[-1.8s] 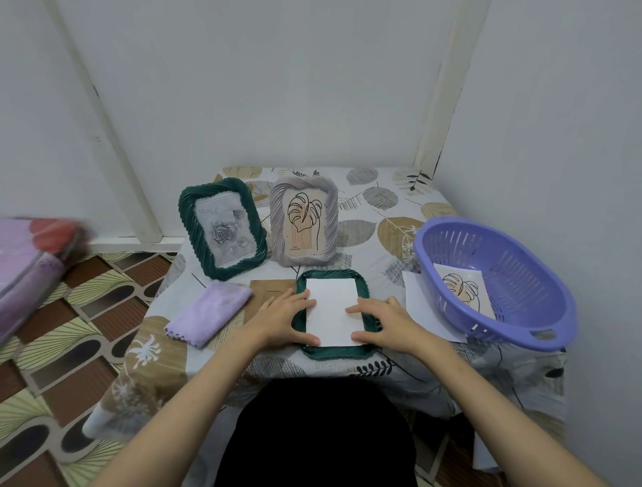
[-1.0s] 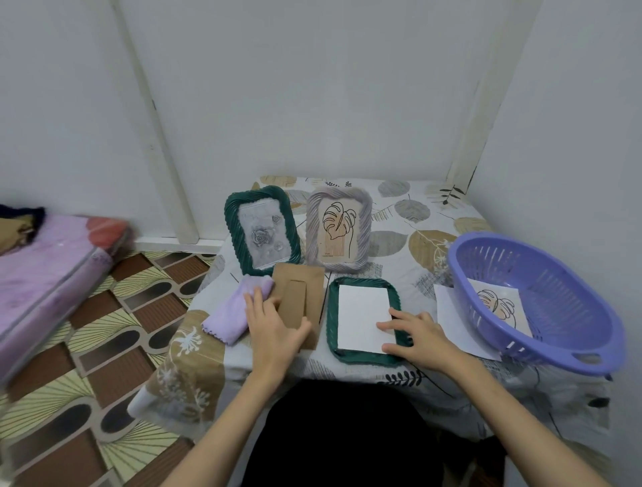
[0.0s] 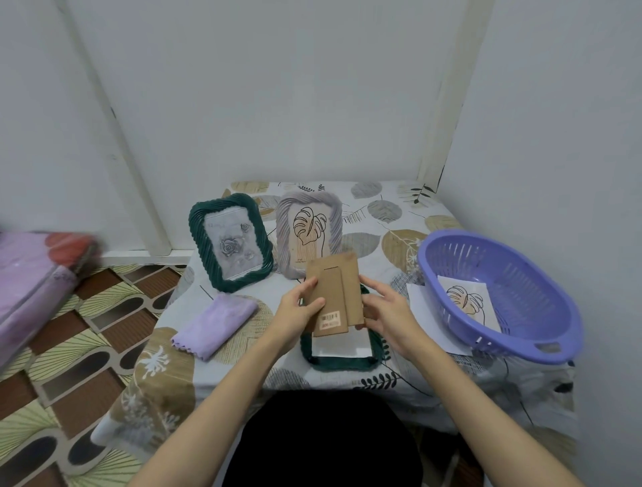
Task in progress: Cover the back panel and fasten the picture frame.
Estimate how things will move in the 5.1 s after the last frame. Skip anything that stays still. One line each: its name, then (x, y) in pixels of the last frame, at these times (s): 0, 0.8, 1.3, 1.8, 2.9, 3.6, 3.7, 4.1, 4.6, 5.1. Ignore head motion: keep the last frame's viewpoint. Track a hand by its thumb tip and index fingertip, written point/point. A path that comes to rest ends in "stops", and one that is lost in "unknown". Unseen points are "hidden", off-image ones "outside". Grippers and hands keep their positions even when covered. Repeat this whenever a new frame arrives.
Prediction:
brown cardboard back panel: (334, 293) (341, 319) (340, 322) stops
left hand: (323, 301)/(316, 277) (330, 334)/(327, 299) (328, 339)/(327, 301) (327, 343)/(324, 309) (323, 353)/(321, 319) (326, 359)/(322, 312) (328, 366)/(323, 313) (327, 366)/(326, 315) (334, 348)/(327, 316) (338, 347)/(336, 309)
right hand: (358, 296)/(357, 275) (348, 328)/(363, 291) (349, 333)/(362, 297) (360, 341)/(361, 313) (359, 339)/(356, 308) (369, 333)/(360, 312) (377, 333)/(364, 313) (378, 340)/(368, 320) (357, 347)/(359, 329) (365, 300)/(365, 287)

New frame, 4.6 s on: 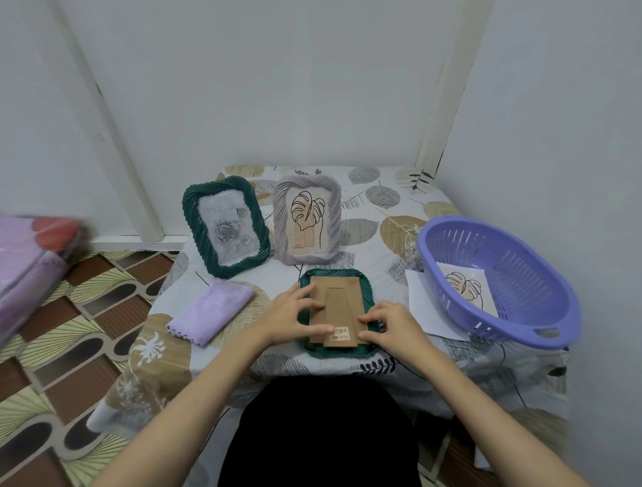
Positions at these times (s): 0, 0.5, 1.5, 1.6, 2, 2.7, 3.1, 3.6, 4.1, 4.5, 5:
left hand: (334, 334)/(326, 303) (337, 333)/(335, 295) (331, 302)/(328, 285) (320, 288)/(311, 264) (320, 290)/(316, 271) (348, 330)/(338, 297) (347, 330)/(338, 297) (346, 329)/(337, 298) (321, 326)/(324, 312) (319, 343)/(320, 319) (316, 322)/(305, 299)
right hand: (357, 333)/(358, 316) (364, 286)/(364, 273) (348, 294)/(354, 278) (348, 294)/(353, 278) (349, 294)/(353, 278) (354, 312)/(357, 292) (362, 347)/(365, 318) (368, 332)/(364, 319) (352, 336)/(348, 319) stops

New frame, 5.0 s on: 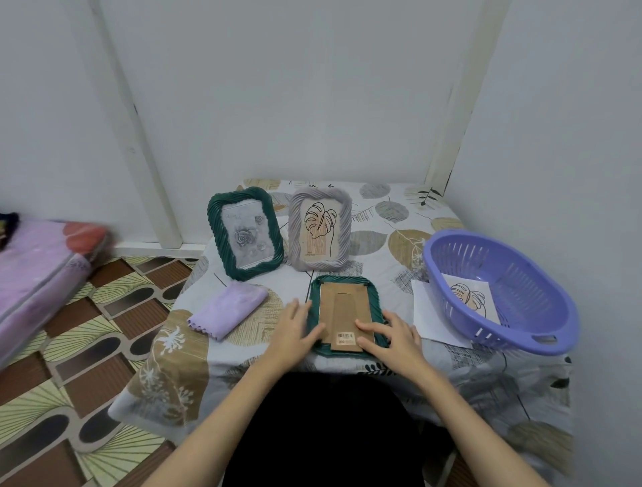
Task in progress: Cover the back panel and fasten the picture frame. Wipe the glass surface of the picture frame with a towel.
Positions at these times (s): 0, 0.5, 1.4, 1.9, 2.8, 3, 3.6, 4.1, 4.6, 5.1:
green picture frame: (345, 317) (359, 285) (327, 318) stops
brown cardboard back panel: (344, 316) (361, 284) hidden hidden hidden hidden hidden hidden hidden hidden
lilac towel: (229, 309) (229, 309) (229, 309) (263, 291) (338, 295) (338, 288) (315, 296) (332, 307) (348, 309) (347, 307)
left hand: (325, 323)/(316, 302) (289, 266)/(328, 273) (306, 322)/(299, 295) (254, 288)/(255, 282) (315, 337)/(301, 284) (316, 340)/(299, 282) (315, 338)/(298, 284) stops
right hand: (357, 340)/(354, 322) (341, 318)/(332, 281) (340, 343)/(364, 311) (338, 332)/(358, 300) (310, 318)/(323, 286) (325, 297)/(335, 274) (312, 309)/(309, 296) (345, 323)/(325, 305) (350, 316)/(333, 307) (343, 316)/(324, 304)

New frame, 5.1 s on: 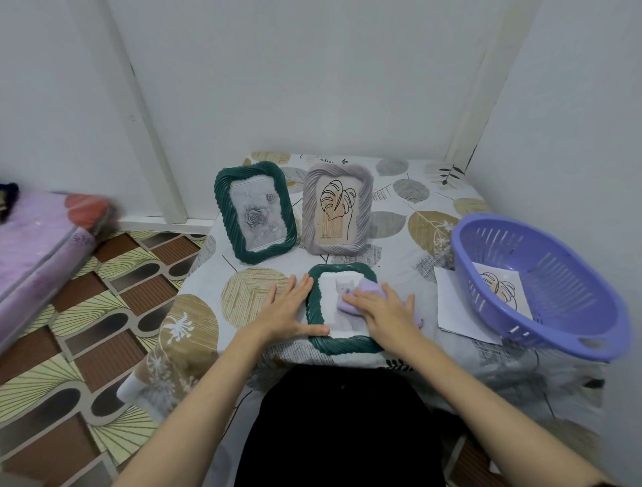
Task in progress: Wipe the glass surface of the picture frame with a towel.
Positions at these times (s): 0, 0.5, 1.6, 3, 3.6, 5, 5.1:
green picture frame: (345, 308) (345, 308) (345, 308) (345, 308) (345, 308) (381, 274) (391, 276)
cat picture with white back: (343, 305) (343, 305) (343, 305) (343, 305) hidden (377, 274) (384, 276)
lilac towel: (367, 297) (356, 278) (336, 276) (372, 314) (324, 299) (245, 302) (245, 302)
left hand: (331, 330)/(313, 274) (330, 332)/(314, 274) (330, 332)/(314, 274) (329, 342)/(314, 274) (321, 301)/(308, 260) (349, 266)/(332, 211) (354, 267)/(340, 212)
right hand: (362, 306)/(341, 292) (355, 279)/(345, 267) (349, 290)/(343, 263) (371, 320)/(360, 309) (346, 305)/(336, 279) (396, 276)/(421, 228) (396, 273)/(418, 226)

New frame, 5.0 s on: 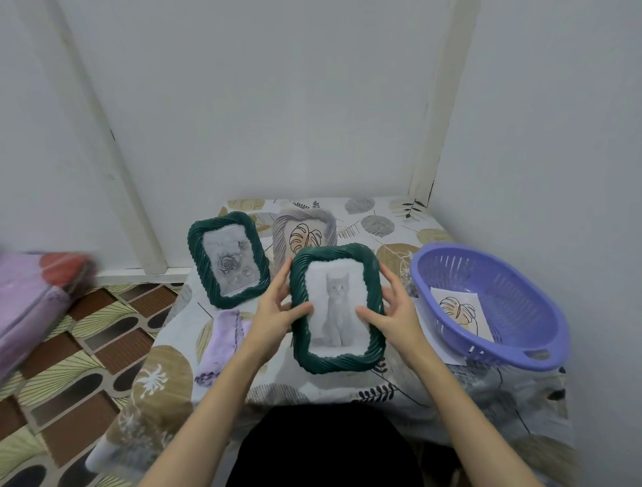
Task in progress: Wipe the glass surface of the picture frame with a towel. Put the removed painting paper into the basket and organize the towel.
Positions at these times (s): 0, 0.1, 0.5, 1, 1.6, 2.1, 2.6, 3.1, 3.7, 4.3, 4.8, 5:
green picture frame: (337, 308) (344, 310) (367, 293) (379, 247) (378, 255) (385, 256) stops
cat picture with white back: (337, 308) (343, 310) (366, 292) (377, 248) (377, 258) stops
purple plastic basket: (488, 305) (488, 305) (488, 305) (488, 305) (488, 305) (488, 305) (484, 303) (530, 283) (487, 301) (502, 301) stops
stack of paper prints: (438, 339) (438, 339) (438, 339) (438, 339) (438, 339) (438, 339) (438, 339) (441, 327) (385, 269) (484, 259) (486, 279) (485, 286)
left hand: (312, 303)/(293, 254) (317, 304)/(300, 254) (341, 288)/(327, 235) (357, 247)/(359, 199) (355, 256)/(358, 215) (368, 271)/(373, 247) (428, 335)/(407, 306) (426, 342)/(434, 318) (378, 292)/(377, 260) (472, 262)/(479, 252) (469, 283)/(464, 258) (456, 286)/(458, 269)
right hand: (357, 309)/(374, 263) (356, 306)/(370, 261) (383, 278)/(407, 221) (403, 248)/(398, 202) (398, 256)/(392, 215) (428, 258)/(442, 216) (548, 324)/(541, 291) (600, 313)/(608, 277) (548, 322)/(553, 293) (495, 258)/(500, 228) (498, 291)/(496, 270) (510, 292)/(507, 274)

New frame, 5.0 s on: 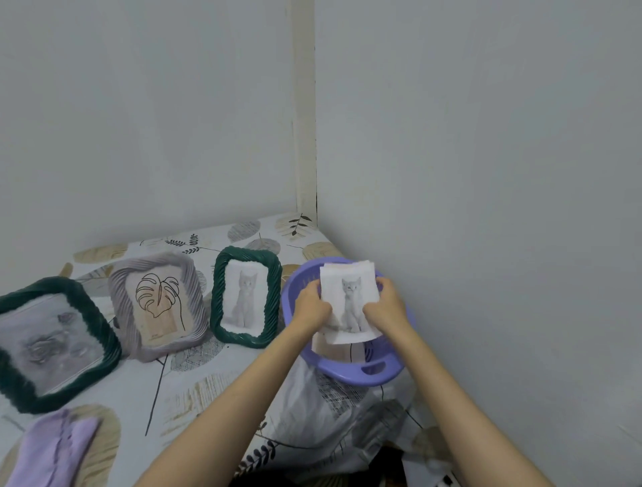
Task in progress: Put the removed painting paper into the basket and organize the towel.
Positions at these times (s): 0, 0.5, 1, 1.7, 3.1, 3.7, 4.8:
lilac towel: (52, 452) (52, 452) (52, 452) (52, 452) (27, 479) (5, 468) (23, 486)
purple plastic basket: (348, 321) (345, 319) (355, 308) (360, 300) stops
stack of paper prints: (350, 301) (341, 323) stops
left hand: (324, 307)/(327, 287) (301, 315)/(294, 287) (312, 330)/(296, 312) (9, 473)/outside outside (8, 486)/outside (8, 473)/(16, 433)
right hand: (370, 303)/(368, 284) (395, 312)/(398, 288) (406, 308)/(405, 297) (107, 444)/(92, 438) (93, 439)/(86, 445) (78, 434)/(81, 417) (6, 472)/(22, 426)

